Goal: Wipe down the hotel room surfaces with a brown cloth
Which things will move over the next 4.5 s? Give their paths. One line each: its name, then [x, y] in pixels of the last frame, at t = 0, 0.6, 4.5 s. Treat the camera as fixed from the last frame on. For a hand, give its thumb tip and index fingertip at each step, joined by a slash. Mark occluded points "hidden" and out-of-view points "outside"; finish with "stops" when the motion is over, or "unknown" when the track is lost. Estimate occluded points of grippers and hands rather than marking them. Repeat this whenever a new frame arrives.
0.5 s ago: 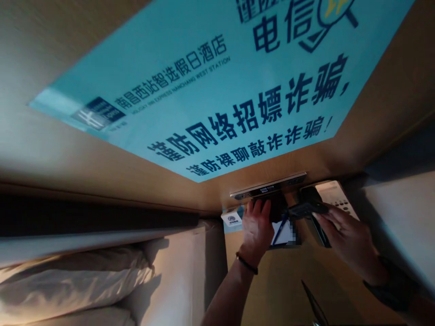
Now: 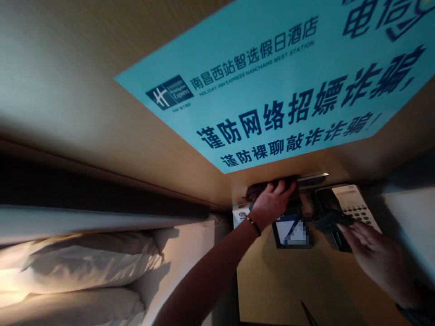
brown cloth: [269, 191] [207, 219] [290, 311]
black remote control: [305, 202] [285, 198] [292, 203]
left hand: [288, 200]/[295, 195] [198, 233]/[210, 217] outside/[297, 308]

